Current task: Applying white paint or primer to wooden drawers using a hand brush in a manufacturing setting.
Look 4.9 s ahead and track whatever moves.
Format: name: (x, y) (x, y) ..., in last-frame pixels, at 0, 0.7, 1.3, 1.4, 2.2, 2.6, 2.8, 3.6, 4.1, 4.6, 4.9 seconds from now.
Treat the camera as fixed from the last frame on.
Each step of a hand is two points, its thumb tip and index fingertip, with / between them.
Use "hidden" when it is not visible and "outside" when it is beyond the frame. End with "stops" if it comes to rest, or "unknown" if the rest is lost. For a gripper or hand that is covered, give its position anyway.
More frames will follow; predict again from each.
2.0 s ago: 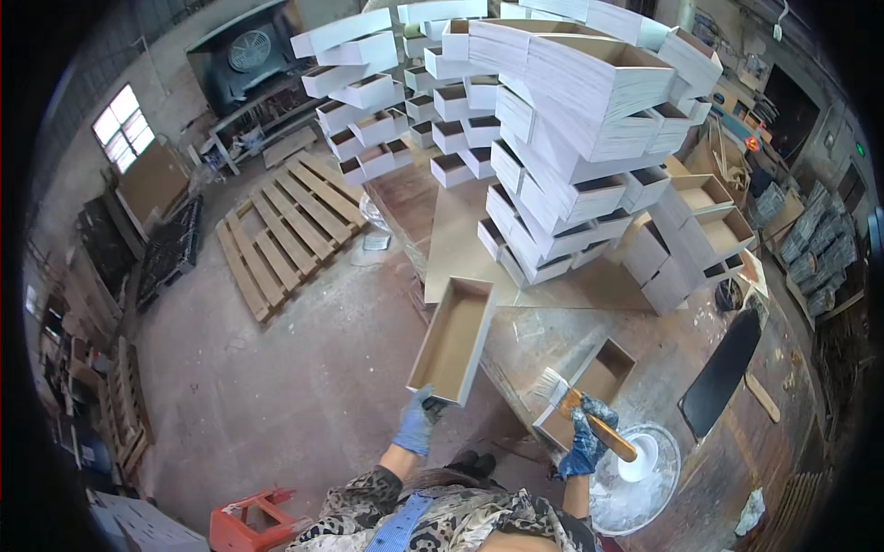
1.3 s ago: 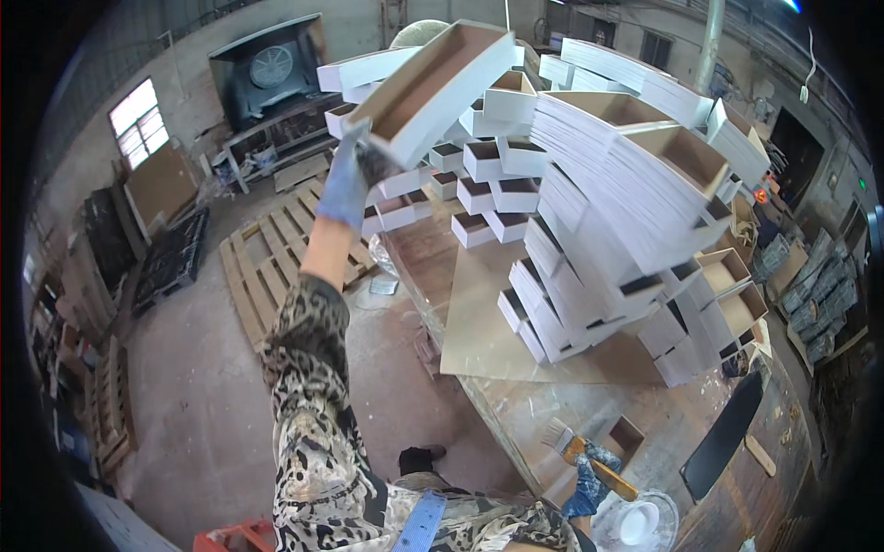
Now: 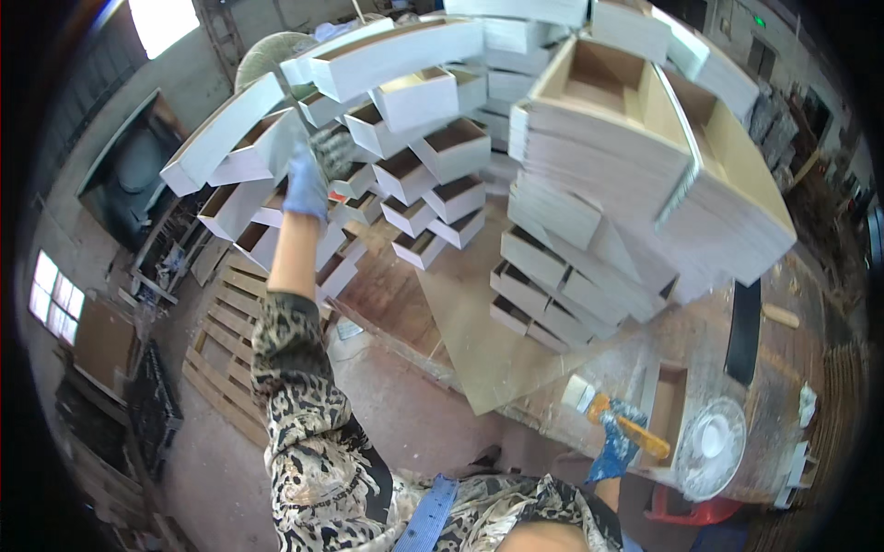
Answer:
orange-handled paint brush: (616, 418) (761, 458) (738, 444) (737, 442) (748, 438) (746, 446) (720, 438) (687, 474) (714, 387) (730, 377) (735, 385)
white wooden drawer: (666, 410) (666, 410) (650, 442) (650, 442) (655, 434) (669, 440) (670, 441) (666, 441) (660, 449) (656, 442) (656, 440)
left hand: (302, 128)/(339, 135) (629, 469)/(629, 477) (617, 487)/(617, 483) (616, 488)/(615, 483) (628, 485)/(605, 470) (631, 484)/(624, 465) (633, 486)/(626, 467) (627, 488)/(618, 470) (621, 491)/(609, 475) (615, 491)/(602, 473) (619, 492)/(602, 469)
right hand: (605, 415)/(620, 412) (764, 465)/(766, 455) (733, 445)/(735, 438) (733, 443)/(734, 435) (739, 441)/(745, 432) (748, 445)/(751, 434) (723, 440)/(722, 426) (679, 483)/(677, 471) (717, 383)/(714, 372) (722, 379)/(723, 367) (728, 385)/(732, 377)

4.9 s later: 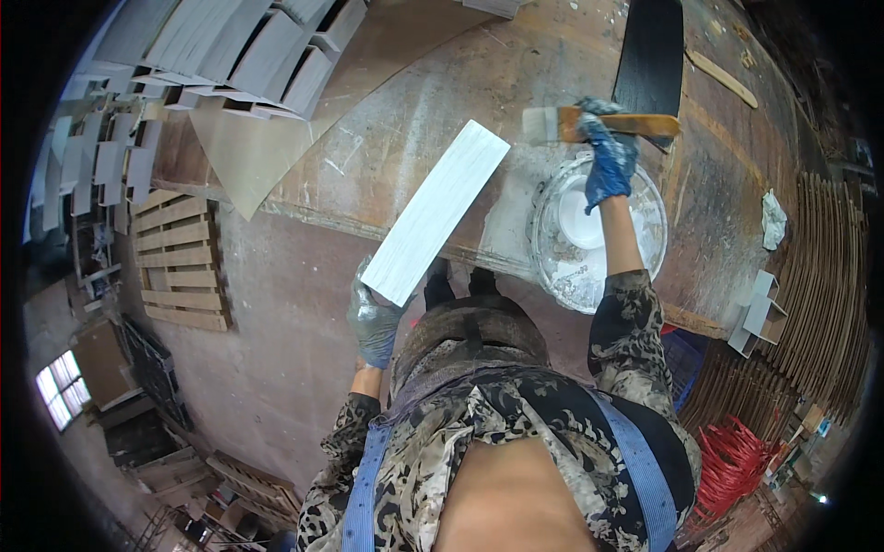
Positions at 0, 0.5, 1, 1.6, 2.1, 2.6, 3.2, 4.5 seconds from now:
orange-handled paint brush: (597, 124) (430, 359) (449, 374) (576, 122) (528, 90) (458, 312) (469, 368) (446, 232)
left hand: (416, 292)/(366, 260) (415, 292)/(381, 262) (409, 285)/(372, 258) (424, 291)/(372, 262) (427, 294)/(380, 267) (423, 292)/(384, 263) (424, 286)/(379, 254) (421, 293)/(372, 262)
right hand: (578, 121)/(588, 109) (432, 349)/(400, 341) (440, 348)/(418, 333) (558, 118)/(562, 102) (531, 75)/(530, 63) (453, 312)/(432, 293) (464, 358)/(438, 345) (449, 221)/(448, 197)

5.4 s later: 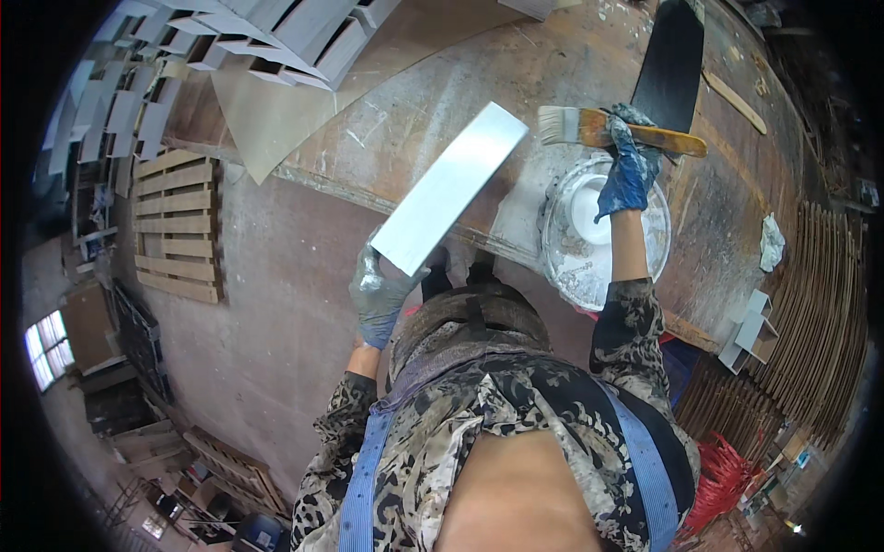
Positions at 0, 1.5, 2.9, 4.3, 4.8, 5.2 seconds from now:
orange-handled paint brush: (619, 132) (534, 101) (472, 279) (404, 216) (426, 165) (419, 212)
white wooden drawer: (449, 188) (408, 199) (410, 189) (410, 176) (402, 196) (404, 185)
left hand: (422, 265)/(380, 234) (369, 266)/(373, 259) (378, 250)/(382, 248) (381, 249)/(384, 246) (350, 243)/(379, 244) (318, 246)/(374, 243)
right hand: (614, 124)/(625, 112) (529, 87)/(523, 76) (474, 246)/(491, 233) (389, 218)/(404, 203) (404, 164)/(416, 158) (407, 211)/(418, 194)

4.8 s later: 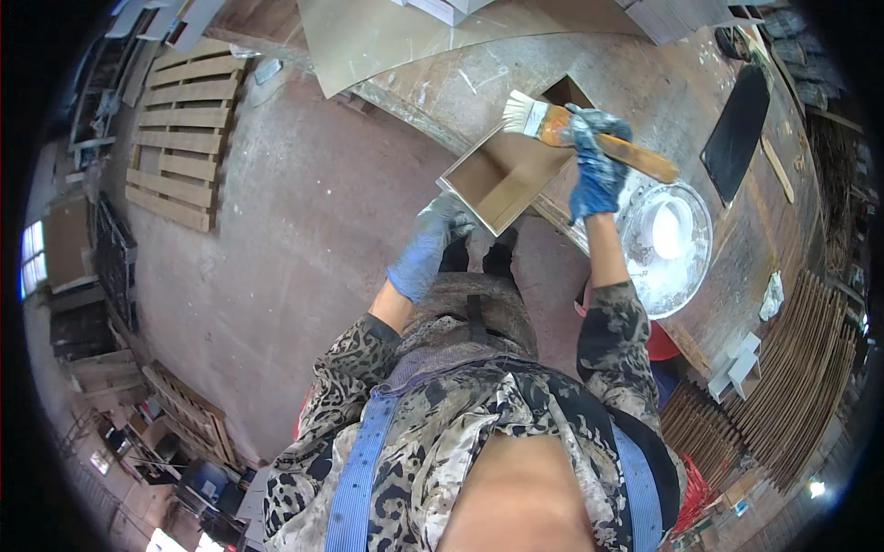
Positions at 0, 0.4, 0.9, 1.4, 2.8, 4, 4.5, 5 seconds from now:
orange-handled paint brush: (586, 138) (565, 181) (593, 207) (669, 208) (729, 224) (624, 119) (627, 169) (699, 139)
white wooden drawer: (515, 157) (521, 147) (523, 152) (525, 147) (495, 207) (534, 199) (542, 169) (518, 153)
left hand: (445, 189)/(468, 200) (402, 183)/(462, 197) (410, 183)/(465, 198) (456, 182)/(471, 186) (403, 236)/(434, 231) (505, 265)/(463, 208) (511, 256)/(467, 199) (492, 214)/(449, 194)
right hand: (561, 128)/(577, 127) (552, 175)/(569, 163) (569, 206)/(589, 195) (677, 223)/(685, 209) (755, 221)/(744, 179) (637, 122)/(626, 89) (649, 157)/(641, 127) (702, 136)/(710, 119)

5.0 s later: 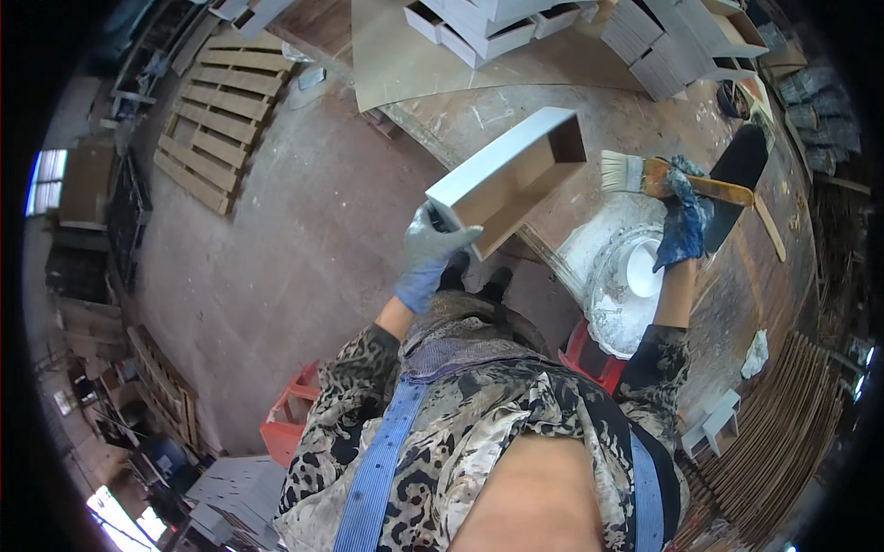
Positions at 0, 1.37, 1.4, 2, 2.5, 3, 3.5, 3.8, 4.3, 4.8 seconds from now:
orange-handled paint brush: (673, 179) (434, 135) (458, 126) (541, 241) (521, 276) (638, 326) (628, 271) (619, 230) (582, 193) (595, 198)
white wooden drawer: (507, 179) (521, 200) (524, 197) (525, 161) (537, 163) (506, 173) (476, 177) (256, 72) hidden hidden
left hand: (477, 227)/(445, 207) (438, 210)/(502, 200) (439, 209)/(503, 200) (448, 203)/(514, 202) (453, 204)/(506, 207) (438, 220)/(468, 216) (430, 234)/(439, 228) (262, 165)/(277, 149) unknown
right hand: (674, 176)/(685, 162) (443, 175)/(428, 146) (457, 165)/(443, 134) (528, 225)/(553, 235) (506, 254)/(519, 263) (623, 317)/(635, 315) (619, 263)/(637, 270) (609, 225)/(633, 227) (636, 226)/(659, 236) (640, 219)/(662, 230)

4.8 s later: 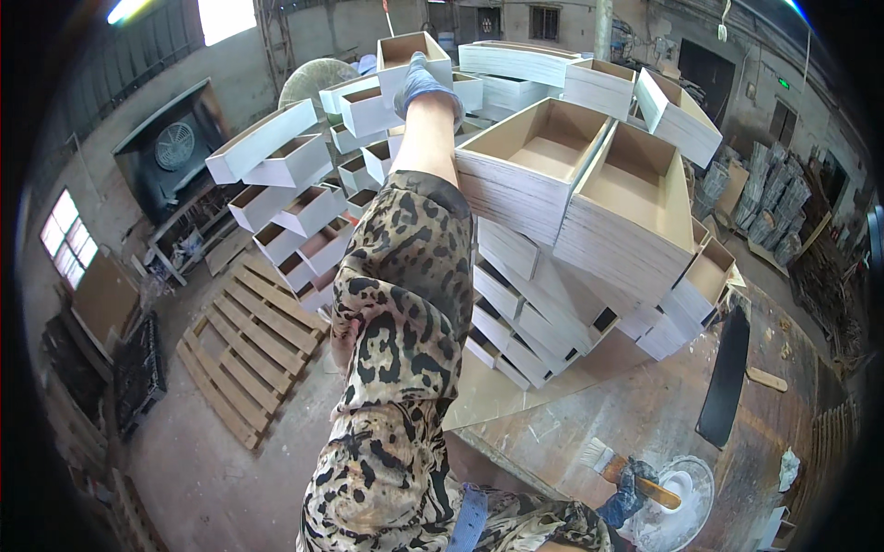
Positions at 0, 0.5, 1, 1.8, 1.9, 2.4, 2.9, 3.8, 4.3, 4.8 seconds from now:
orange-handled paint brush: (630, 475) (623, 463) (653, 482) (691, 516) (694, 514) (708, 512) outside (653, 522) (647, 522) (665, 531)
pair of white wooden drawers: (704, 269) (704, 269) (704, 269) (690, 261) (694, 262) (679, 422) (582, 456) stops
left hand: (414, 55)/(421, 74) (413, 58)/(419, 69) (505, 382)/(501, 340) (677, 261)/(671, 255) (686, 264)/(679, 257) (649, 442)/(643, 438) (570, 479)/(569, 468) (555, 495)/(556, 493) stops
right hand: (663, 476)/(679, 474) (651, 467)/(667, 463) (653, 479)/(668, 476) (697, 516)/(703, 513) (699, 514)/(705, 509) (696, 510)/(704, 502) (667, 546)/(677, 535) (659, 526)/(668, 514) (659, 519)/(667, 506) (676, 535)/(682, 520)

